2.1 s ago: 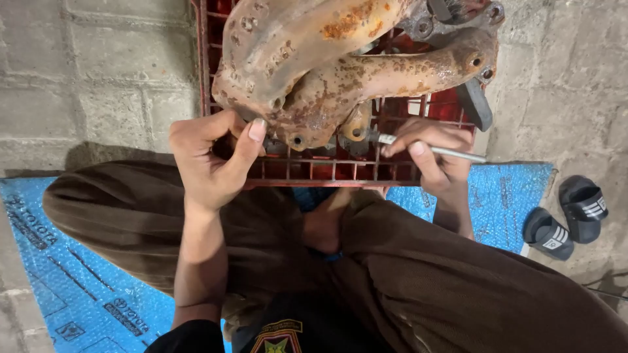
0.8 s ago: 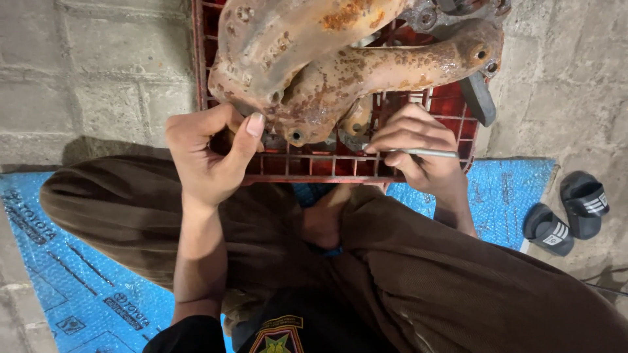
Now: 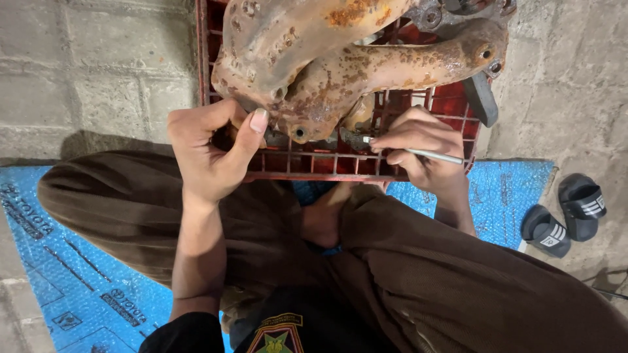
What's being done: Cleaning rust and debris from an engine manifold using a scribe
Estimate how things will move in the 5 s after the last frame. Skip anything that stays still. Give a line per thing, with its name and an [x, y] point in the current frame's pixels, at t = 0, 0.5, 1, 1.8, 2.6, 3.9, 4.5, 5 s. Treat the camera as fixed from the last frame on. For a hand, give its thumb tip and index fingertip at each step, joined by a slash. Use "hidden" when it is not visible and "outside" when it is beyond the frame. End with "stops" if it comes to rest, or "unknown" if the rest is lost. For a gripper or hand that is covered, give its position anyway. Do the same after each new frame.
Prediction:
small silver-handled wire brush: [405, 149] [412, 147] [404, 151] [416, 145] [409, 148] [403, 156] [414, 150] [419, 146]
right hand: [388, 158]/[373, 144] [395, 145]/[393, 141] [390, 147]/[389, 147] [404, 136]/[401, 137] [389, 140]/[392, 139] [384, 148]/[390, 157] [395, 143]/[402, 149] [402, 141]/[402, 145]

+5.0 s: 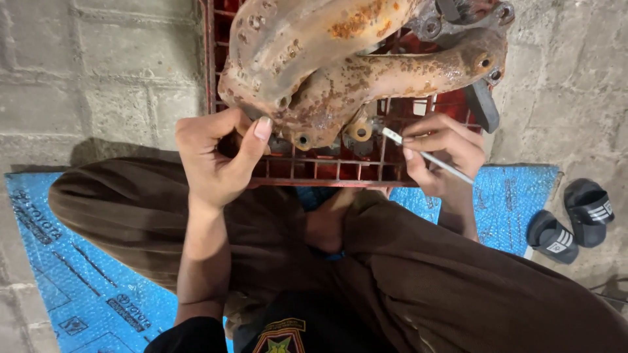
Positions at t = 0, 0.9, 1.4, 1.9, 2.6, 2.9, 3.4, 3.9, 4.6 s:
small silver-handled wire brush: [420, 151] [416, 143] [419, 142] [416, 145] [419, 157] [405, 158] [402, 165] [408, 161] [401, 159]
right hand: [403, 146]/[403, 150] [402, 137]/[401, 139] [406, 135]/[406, 134] [413, 142]/[405, 139] [407, 158]/[403, 152] [395, 158]/[392, 157] [391, 161]/[386, 163] [395, 158]/[391, 161] [388, 153]/[386, 157]

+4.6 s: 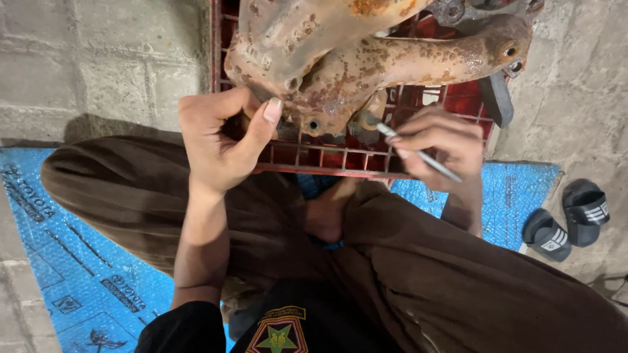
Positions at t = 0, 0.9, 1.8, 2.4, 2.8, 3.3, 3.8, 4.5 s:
small silver-handled wire brush: [412, 149] [460, 133] [428, 143] [429, 142] [416, 148] [422, 152] [494, 147] [525, 128]
left hand: [276, 96]/[268, 136] [276, 104]/[265, 133] [287, 105]/[266, 132] [282, 100]/[266, 137] [280, 98]/[269, 134] [279, 96]/[270, 135] [273, 97]/[259, 138] [269, 102]/[257, 135]
right hand: [398, 143]/[396, 146] [444, 126]/[451, 117] [408, 133]/[412, 124] [418, 136]/[405, 141] [400, 136]/[403, 140] [411, 138]/[415, 142] [511, 130]/[511, 137] [519, 104]/[514, 115]

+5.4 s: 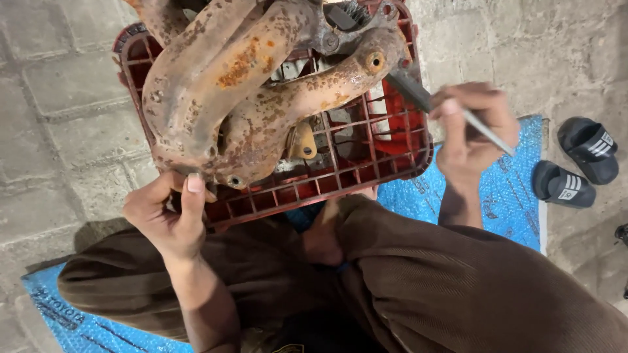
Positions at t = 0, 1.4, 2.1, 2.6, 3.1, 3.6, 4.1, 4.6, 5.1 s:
small silver-handled wire brush: [461, 114] [480, 114] [349, 169] [358, 165] [352, 165] [348, 182] [340, 196] [326, 207] [316, 209]
left hand: [196, 179]/[199, 195] [205, 177]/[205, 199] [204, 177]/[210, 206] [205, 178]/[207, 207] [208, 177]/[210, 207] [204, 176]/[209, 208] [203, 176]/[206, 206] [200, 178]/[208, 206] [200, 179]/[210, 208]
right hand: [445, 98]/[449, 98] [468, 99]/[472, 93] [333, 159]/[341, 166] [338, 157]/[342, 157] [334, 161]/[340, 161] [331, 176]/[331, 176] [323, 193]/[320, 194] [310, 198]/[309, 205] [298, 202]/[296, 210]

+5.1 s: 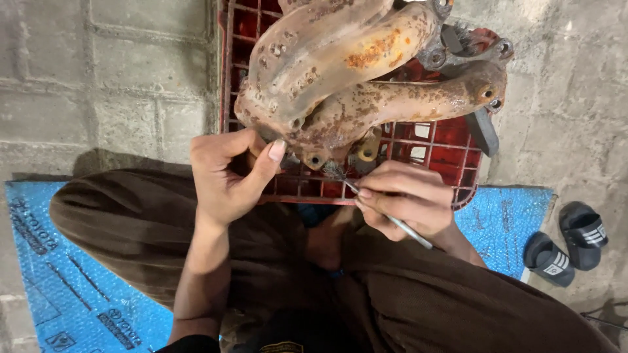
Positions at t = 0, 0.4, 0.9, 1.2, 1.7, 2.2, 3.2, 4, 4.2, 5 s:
small silver-handled wire brush: [379, 206] [382, 210] [387, 201] [380, 206] [377, 213] [386, 203] [392, 188] [395, 193] [392, 189] [399, 193]
right hand: [361, 193]/[358, 201] [368, 197]/[363, 206] [370, 190]/[369, 195] [363, 192]/[361, 196] [357, 196]/[358, 206] [369, 187]/[367, 192] [379, 174]/[379, 178] [376, 182]/[376, 183] [376, 174]/[376, 176] [379, 171]/[380, 180]

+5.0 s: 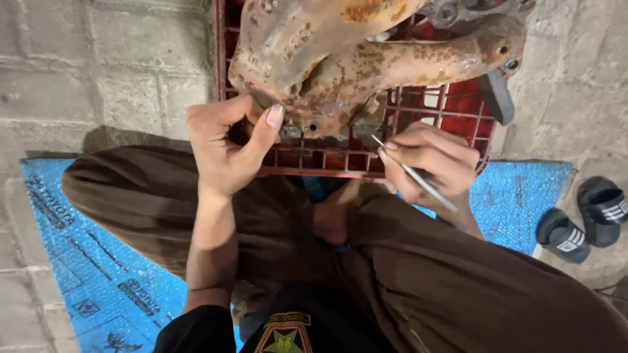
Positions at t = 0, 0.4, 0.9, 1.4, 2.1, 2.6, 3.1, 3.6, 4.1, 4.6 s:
small silver-handled wire brush: [406, 167] [400, 162] [399, 159] [397, 159] [404, 154] [412, 152] [416, 148] [421, 151] [431, 152] [443, 146]
right hand: [385, 144]/[386, 153] [381, 141]/[387, 153] [383, 141]/[382, 147] [381, 140]/[381, 148] [384, 132]/[386, 139] [391, 132]/[395, 140] [394, 129]/[396, 136] [399, 130]/[399, 137] [406, 127]/[408, 134] [423, 130]/[436, 132]

